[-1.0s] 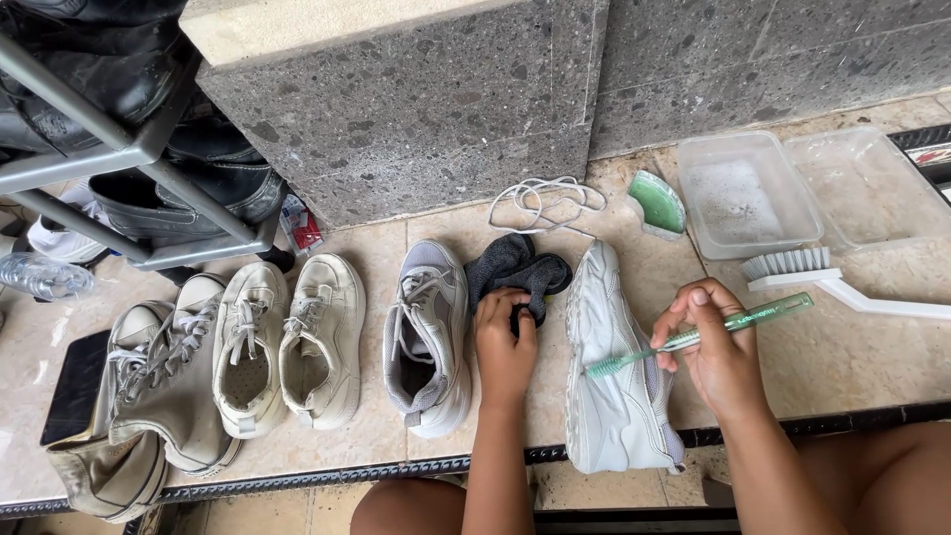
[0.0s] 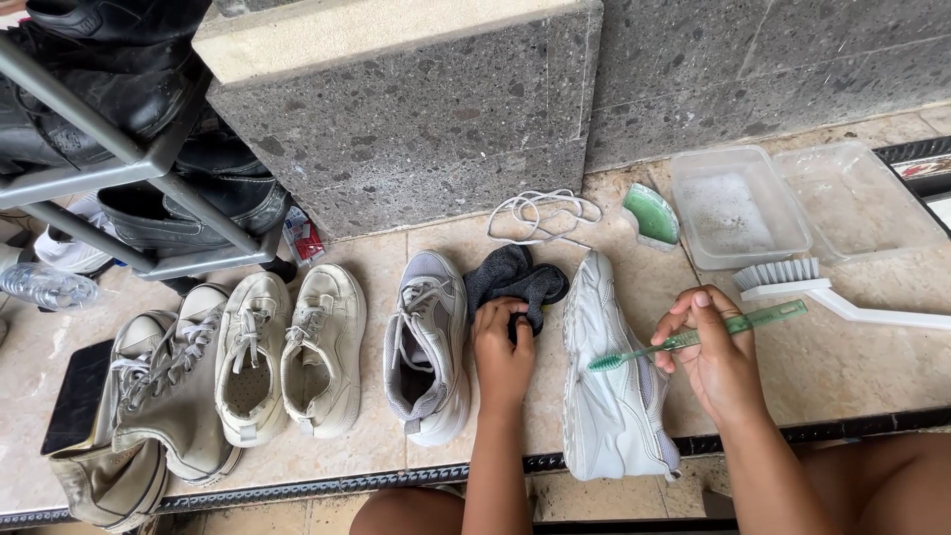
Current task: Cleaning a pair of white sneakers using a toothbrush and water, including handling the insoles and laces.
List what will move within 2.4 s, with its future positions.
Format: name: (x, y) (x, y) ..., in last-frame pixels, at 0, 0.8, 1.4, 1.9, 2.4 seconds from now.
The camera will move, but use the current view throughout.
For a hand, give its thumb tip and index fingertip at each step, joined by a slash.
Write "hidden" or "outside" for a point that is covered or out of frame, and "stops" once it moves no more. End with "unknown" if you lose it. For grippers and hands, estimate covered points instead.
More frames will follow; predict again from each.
left hand: (518, 320)/(527, 313) (519, 324)/(528, 311) (519, 323)/(528, 311) (520, 324)/(528, 312) (540, 325)/(533, 312)
right hand: (702, 294)/(679, 309) (691, 298)/(671, 321) (696, 299)/(680, 323) (709, 291)/(692, 326) (712, 295)/(685, 317)

